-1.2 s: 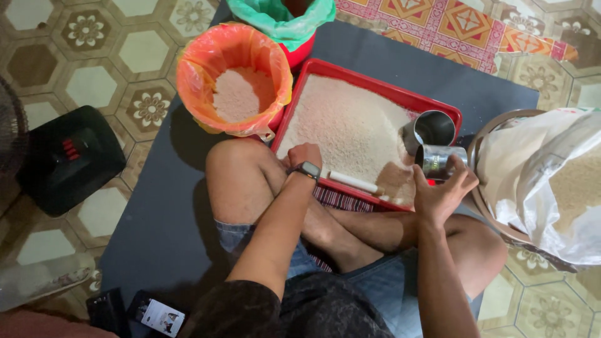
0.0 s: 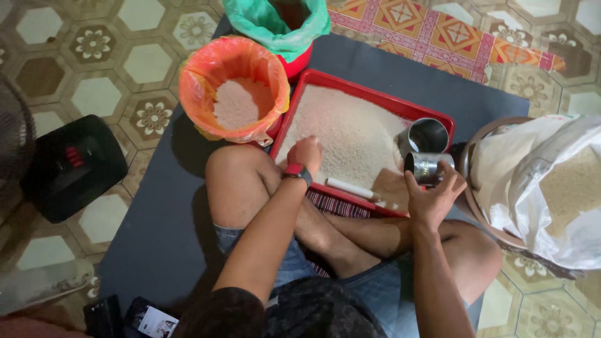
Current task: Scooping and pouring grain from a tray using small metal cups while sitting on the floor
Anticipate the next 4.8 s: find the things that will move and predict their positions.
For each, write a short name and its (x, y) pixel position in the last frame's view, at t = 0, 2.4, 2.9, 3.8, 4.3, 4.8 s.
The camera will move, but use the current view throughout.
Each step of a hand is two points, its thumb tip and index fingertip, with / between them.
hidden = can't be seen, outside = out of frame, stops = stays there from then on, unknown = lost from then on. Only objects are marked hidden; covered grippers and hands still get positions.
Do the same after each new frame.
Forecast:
right hand: (406, 176)/(442, 163) (410, 176)/(446, 165) (411, 177)/(446, 166) (419, 181)/(451, 169) stops

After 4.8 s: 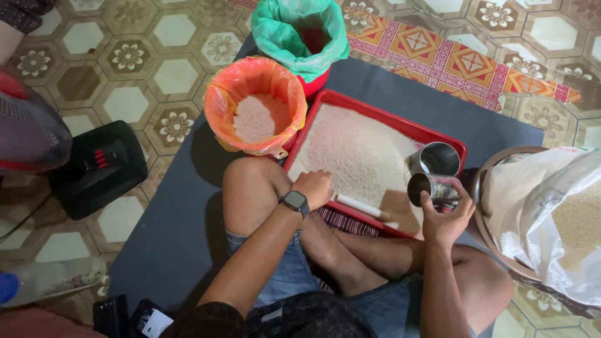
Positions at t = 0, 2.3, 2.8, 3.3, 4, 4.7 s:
small metal cup with label: (434, 191) hidden (588, 215) (600, 185) (429, 148) (410, 139)
right hand: (419, 193)/(453, 183) outside (583, 212)/(566, 207) outside/(600, 167) (440, 138)/(459, 139) (388, 150)/(424, 125)

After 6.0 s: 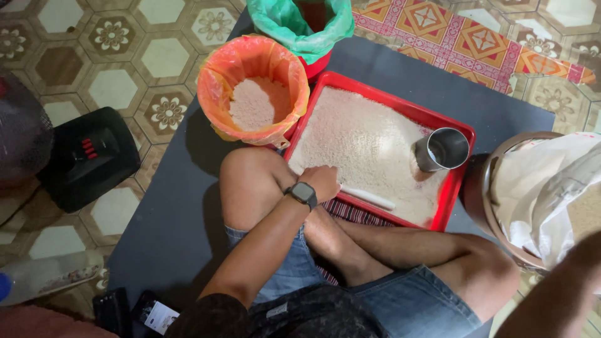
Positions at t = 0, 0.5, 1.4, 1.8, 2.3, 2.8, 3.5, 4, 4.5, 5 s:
small metal cup with label: hidden hidden (580, 179) outside (434, 143) (416, 150) outside (599, 153) (538, 167) (571, 165)
white leveling stick: (367, 197) (367, 197) (367, 197) (367, 197) (367, 197) (370, 186) (334, 178) (340, 183) (339, 189) (339, 189)
left hand: (335, 184)/(330, 179) (335, 182)/(328, 176) (325, 183)/(318, 177) (327, 185)/(319, 180) (339, 191)/(326, 182) (350, 182)/(345, 181) (312, 168)/(315, 152) (320, 174)/(320, 165) (327, 176)/(329, 164) (318, 164)/(321, 156)

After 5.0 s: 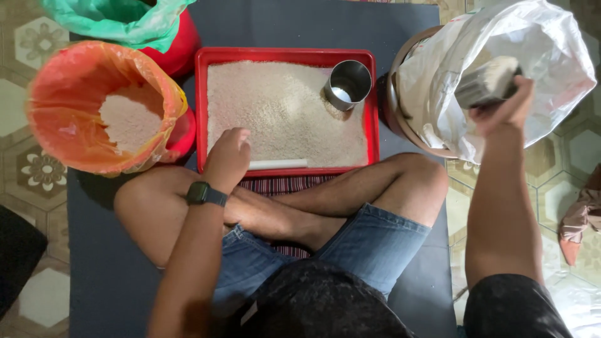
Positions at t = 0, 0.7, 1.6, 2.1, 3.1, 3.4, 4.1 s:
small metal cup with label: (489, 83) (438, 61) (325, 74) (326, 68) (503, 92) (474, 107) (499, 92)
left hand: (246, 145)/(249, 134) (253, 147)/(250, 143) (255, 149)/(242, 148) (256, 152)/(245, 152) stops
right hand: (517, 74)/(493, 68) (478, 50)/(450, 40) (316, 96)/(331, 55) (324, 98)/(318, 62) (482, 115)/(500, 91) (458, 117)/(474, 100) (533, 87)/(508, 79)

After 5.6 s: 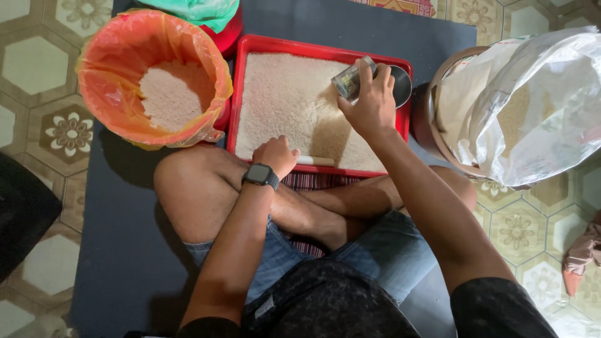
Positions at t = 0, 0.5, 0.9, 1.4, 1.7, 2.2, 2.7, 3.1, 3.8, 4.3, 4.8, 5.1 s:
small metal cup with label: (353, 79) (360, 78) (317, 122) (287, 108) (277, 105) (275, 106) (282, 108) (317, 99) stops
large steel cup: (396, 86) (396, 86) (396, 86) (383, 82) (374, 87) (372, 89) (360, 103) (363, 107) (380, 93) (373, 65) (363, 60) (363, 57)
left hand: (295, 151)/(283, 150) (301, 139)/(299, 123) (311, 144)/(325, 114) (311, 132)/(263, 107) (305, 126)/(257, 108) (299, 123)/(252, 105) (304, 120)/(268, 108) (338, 115)/(302, 99) (316, 129)/(323, 110) (317, 141)/(325, 107) (316, 143)/(322, 107) (316, 145)/(320, 108)
right hand: (342, 98)/(359, 61) (346, 105)/(362, 67) (328, 100)/(324, 105) (384, 94)/(387, 109) (376, 104)/(396, 90) (359, 104)/(400, 90) (330, 126)/(386, 99) (337, 127)/(382, 111) (366, 110)/(409, 97) (348, 98)/(409, 57) (343, 98)/(399, 45) (343, 97)/(398, 43)

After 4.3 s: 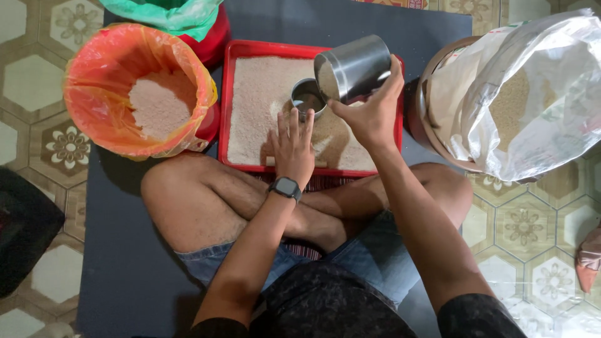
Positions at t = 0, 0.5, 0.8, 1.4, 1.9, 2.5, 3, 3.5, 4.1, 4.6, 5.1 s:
large steel cup: (353, 69) (341, 64) (340, 61) (336, 65) (375, 107) (380, 128) (360, 129) (358, 124) (362, 96) (333, 79) (327, 79)
left hand: (307, 145)/(313, 110) (307, 147)/(309, 111) (307, 149)/(308, 112) (305, 148)/(306, 112) (301, 151)/(295, 115) (278, 166)/(267, 153) (273, 159)/(272, 158) (272, 162)/(272, 162) (272, 166)/(275, 154) (272, 162)/(278, 157) (277, 164)/(280, 156)
right hand: (334, 102)/(391, 58) (328, 102)/(378, 47) (328, 101)/(377, 45) (325, 101)/(370, 55) (348, 123)/(407, 96) (352, 139)/(406, 117) (338, 140)/(385, 121) (356, 121)/(372, 127) (347, 111)/(407, 83) (321, 107)/(374, 53) (321, 101)/(359, 60)

